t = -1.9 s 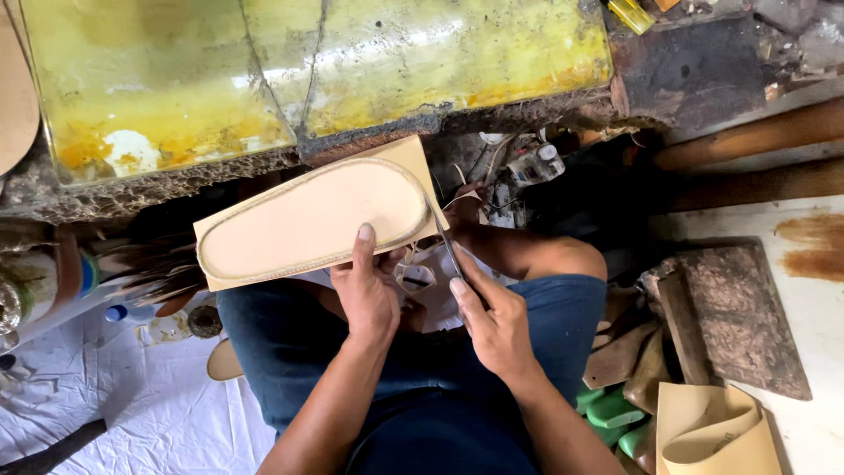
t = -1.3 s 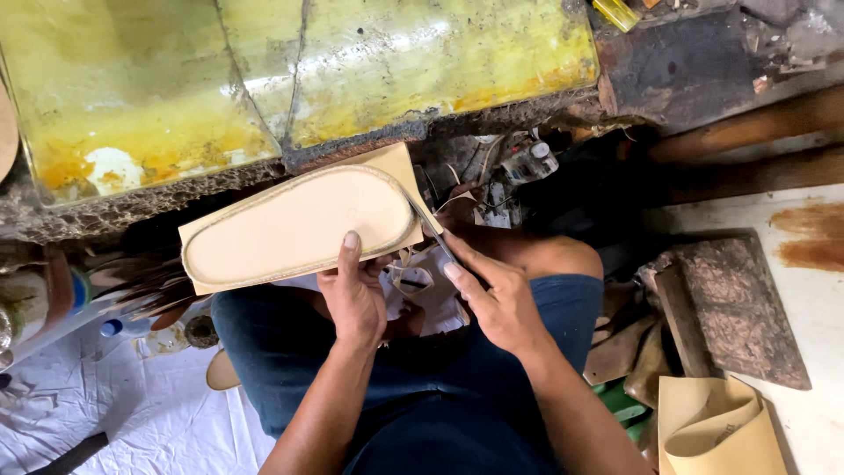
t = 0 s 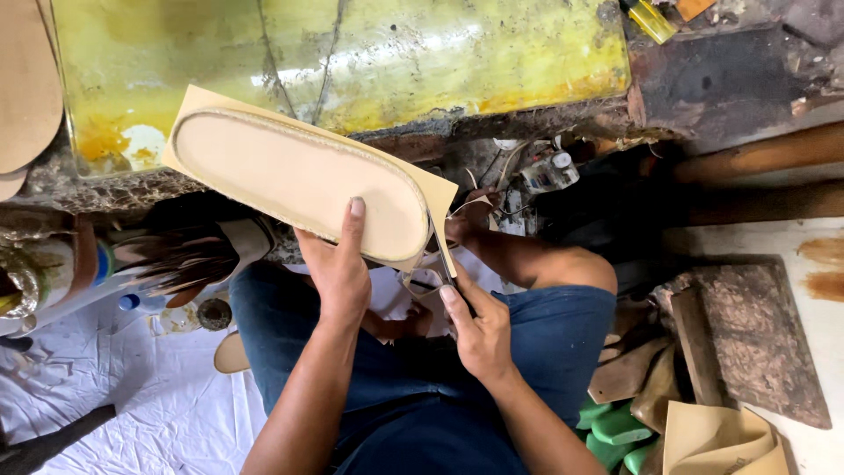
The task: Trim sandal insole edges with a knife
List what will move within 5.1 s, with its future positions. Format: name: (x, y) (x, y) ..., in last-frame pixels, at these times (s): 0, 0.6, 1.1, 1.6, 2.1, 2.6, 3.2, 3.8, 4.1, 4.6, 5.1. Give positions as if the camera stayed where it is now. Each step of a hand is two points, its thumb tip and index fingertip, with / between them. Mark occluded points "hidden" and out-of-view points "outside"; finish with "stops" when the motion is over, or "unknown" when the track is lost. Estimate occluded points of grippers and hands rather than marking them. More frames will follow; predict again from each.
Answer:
beige sandal insole on tan sole sheet: (303, 181) (296, 176) (293, 173) (290, 169) (373, 245) (390, 275) (394, 272) (395, 277) (394, 277) (386, 274) (370, 274)
broad-bladed knife with black handle: (448, 273) (438, 250) (427, 247) (391, 215) (448, 306) (465, 327) (449, 281) (435, 262) (441, 251) (437, 231) (434, 218)
left hand: (356, 200)/(304, 188) (347, 202)/(305, 186) (335, 206)/(306, 194) (329, 208)/(305, 187) (353, 266)/(355, 249) (369, 280)/(368, 259) (377, 278)/(374, 258) (372, 256)/(368, 243) (381, 251)/(374, 237) (373, 248)/(367, 235) (361, 253)/(360, 235)
right hand: (447, 290)/(445, 262) (438, 267)/(433, 240) (421, 254)/(425, 271) (390, 221)/(378, 190) (455, 325)/(450, 286) (474, 348)/(466, 313) (452, 293)/(446, 266) (449, 275)/(437, 246) (452, 270)/(443, 241) (447, 247)/(435, 218) (446, 233)/(431, 208)

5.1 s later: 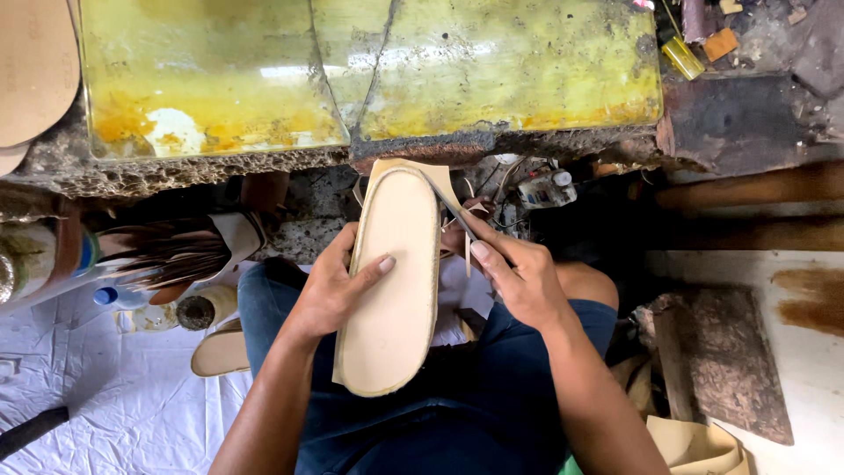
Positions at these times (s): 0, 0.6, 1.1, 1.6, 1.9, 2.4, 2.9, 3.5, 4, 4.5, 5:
beige sandal insole on tan sole sheet: (392, 280) (357, 272) (309, 282) (324, 224) (321, 222) (319, 219) (303, 155) (304, 156) (300, 144) (395, 241) (410, 278)
broad-bladed knife with black handle: (466, 227) (462, 208) (431, 236) (469, 261) (466, 250) (473, 207) (452, 272) (454, 264) (453, 249) (678, 123) outside
left hand: (386, 257)/(382, 239) (362, 254)/(368, 225) (359, 329)/(353, 289) (344, 252)/(339, 236) (347, 243)/(343, 236) (340, 239)/(341, 235) (336, 192)/(317, 186) (344, 192)/(309, 181) (333, 187)/(304, 176) (379, 276)/(373, 239) (390, 288)/(392, 273)
right hand: (477, 243)/(464, 217) (481, 219)/(458, 197) (445, 264)/(436, 235) (476, 288)/(470, 260) (471, 274)/(466, 248) (493, 232)/(479, 213) (463, 299)/(453, 271) (463, 290)/(454, 262) (465, 266)/(448, 241) (694, 134)/(667, 132) (824, 18)/outside

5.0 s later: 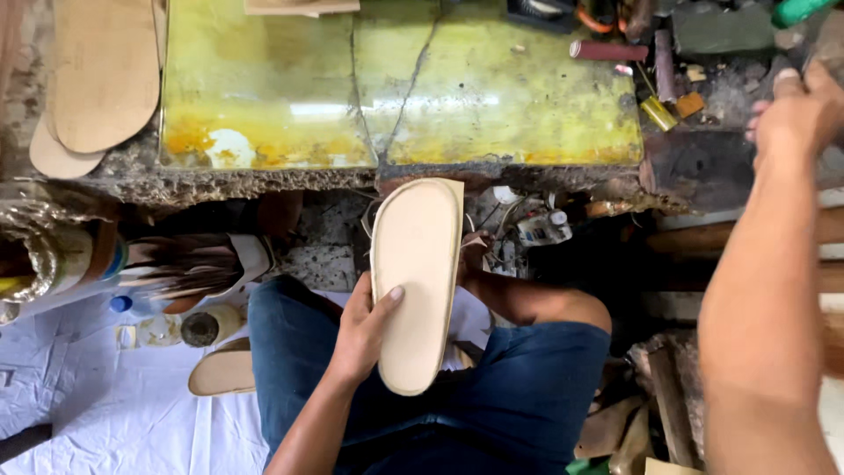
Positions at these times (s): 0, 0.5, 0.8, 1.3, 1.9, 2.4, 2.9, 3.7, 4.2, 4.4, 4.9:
beige sandal insole on tan sole sheet: (417, 284) (427, 272) (431, 266) (433, 266) (436, 268) (435, 271) (422, 275) (399, 269) (382, 263) (378, 260) (212, 367)
broad-bladed knife with black handle: (795, 77) (484, 340) (492, 363) (485, 314) (488, 306) (484, 266) (480, 243) (476, 214) (467, 204) (457, 179) (474, 329)
left hand: (398, 291)/(399, 280) (416, 289)/(411, 278) (422, 286)/(413, 275) (421, 282)/(413, 272) (427, 280)/(419, 278) (427, 281)/(417, 274) (414, 281)/(406, 274) (391, 274)/(383, 268) (365, 267)/(362, 248) (359, 266)/(359, 242) (199, 389)/(210, 392)
right hand: (774, 80)/(798, 64) (491, 366)/(487, 333) (501, 388)/(495, 353) (490, 342)/(485, 311) (492, 325)/(486, 296) (492, 282)/(485, 253) (485, 263)/(480, 235) (496, 235)/(480, 208) (489, 222)/(469, 198) (487, 199)/(470, 174) (468, 341)/(464, 335)

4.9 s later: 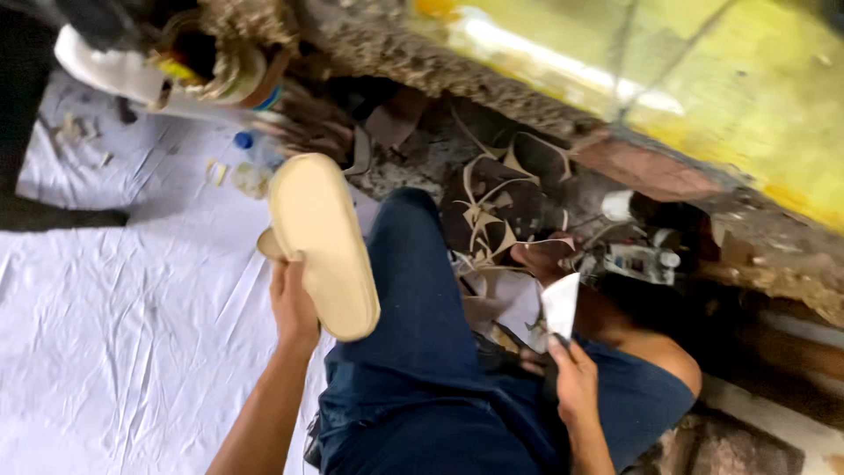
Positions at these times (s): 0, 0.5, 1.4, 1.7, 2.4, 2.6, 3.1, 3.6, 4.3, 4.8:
beige sandal insole on tan sole sheet: (324, 245) (308, 261) (323, 251) stops
broad-bladed knife with black handle: (558, 330) (557, 315) (544, 303) (556, 305) outside outside outside (657, 331) (600, 332) (622, 290)
beige sandal insole on tan sole sheet: hidden hidden hidden outside outside outside (505, 90) (554, 145) (530, 165) (517, 168)
left hand: (301, 258)/(306, 265) (304, 277)/(306, 278) outside outside outside outside (496, 150)/(433, 97) (598, 204)/(575, 175) (581, 207)/(563, 192) (568, 207)/(553, 205)
right hand: (548, 338)/(543, 331) (547, 321)/(539, 317) (541, 308)/(528, 307) (551, 313)/(539, 311) outside outside outside (624, 348)/(620, 347) (600, 340)/(603, 309) (620, 306)/(623, 279)

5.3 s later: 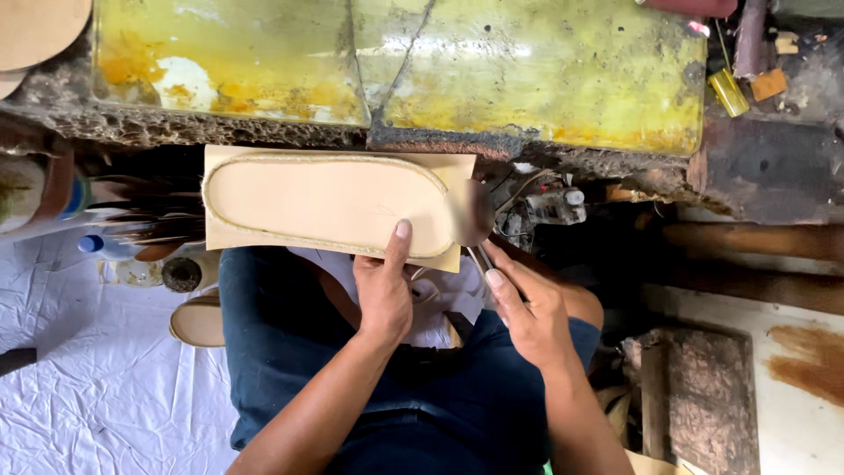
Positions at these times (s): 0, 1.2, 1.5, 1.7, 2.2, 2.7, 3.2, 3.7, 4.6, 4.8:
broad-bladed knife with black handle: (481, 260) (537, 406) (541, 395) (538, 388) (521, 360) (818, 141) (802, 187) (523, 397) (515, 376) (514, 366)
beige sandal insole on tan sole sheet: (331, 203) (463, 270) (458, 267) (449, 271) (445, 279) (415, 279) (444, 273) (452, 265) stops
left hand: (401, 224)/(395, 222) (490, 341)/(493, 316) (482, 340)/(489, 311) (468, 347)/(477, 313) (449, 353)/(457, 331) (400, 292)/(395, 264) (430, 280)/(424, 250) (446, 278)/(433, 250) (443, 277)/(430, 258) (439, 277)/(428, 256)
right hand: (492, 272)/(480, 245) (532, 431)/(544, 394) (540, 424)/(548, 384) (539, 419)/(536, 386) (535, 389)/(527, 352) outside (770, 218)/(821, 188) (521, 431)/(529, 389) (515, 411)/(520, 370) (515, 400)/(518, 356)

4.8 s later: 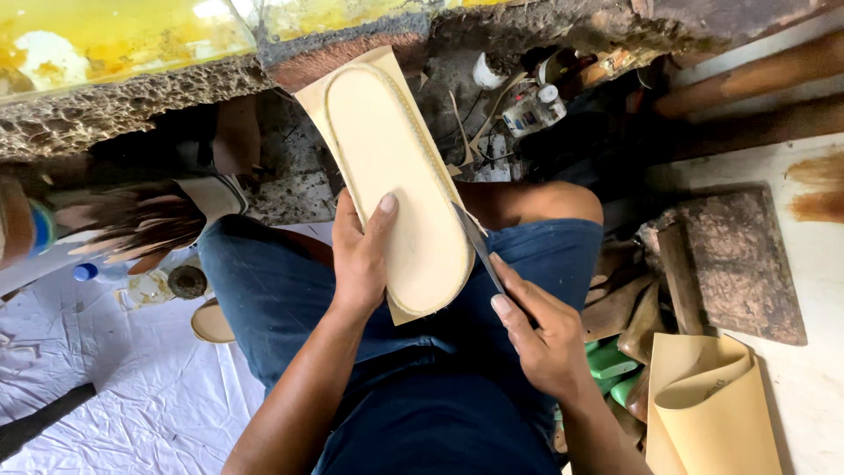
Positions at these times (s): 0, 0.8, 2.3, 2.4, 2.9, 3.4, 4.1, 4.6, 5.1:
broad-bladed knife with black handle: (492, 270) (490, 277) (453, 214) (450, 208) (452, 199) (423, 119) outside outside (428, 186)
beige sandal insole on tan sole sheet: (398, 189) (394, 191) (395, 197) (394, 196) (400, 199) (400, 196) (349, 206) (357, 214) (360, 209)
left hand: (388, 200)/(381, 187) (382, 202)/(377, 183) (381, 202)/(377, 184) (380, 203)/(376, 185) (384, 205)/(379, 186) (384, 197)/(378, 194) (325, 209)/(329, 204) (328, 192)/(328, 200) (332, 187)/(335, 194)
right hand: (500, 302)/(495, 260) (498, 310)/(493, 269) (462, 243)/(458, 202) (459, 237)/(455, 195) (459, 226)/(456, 186) (433, 144)/(424, 111) outside/(650, 10) outside (439, 212)/(432, 180)

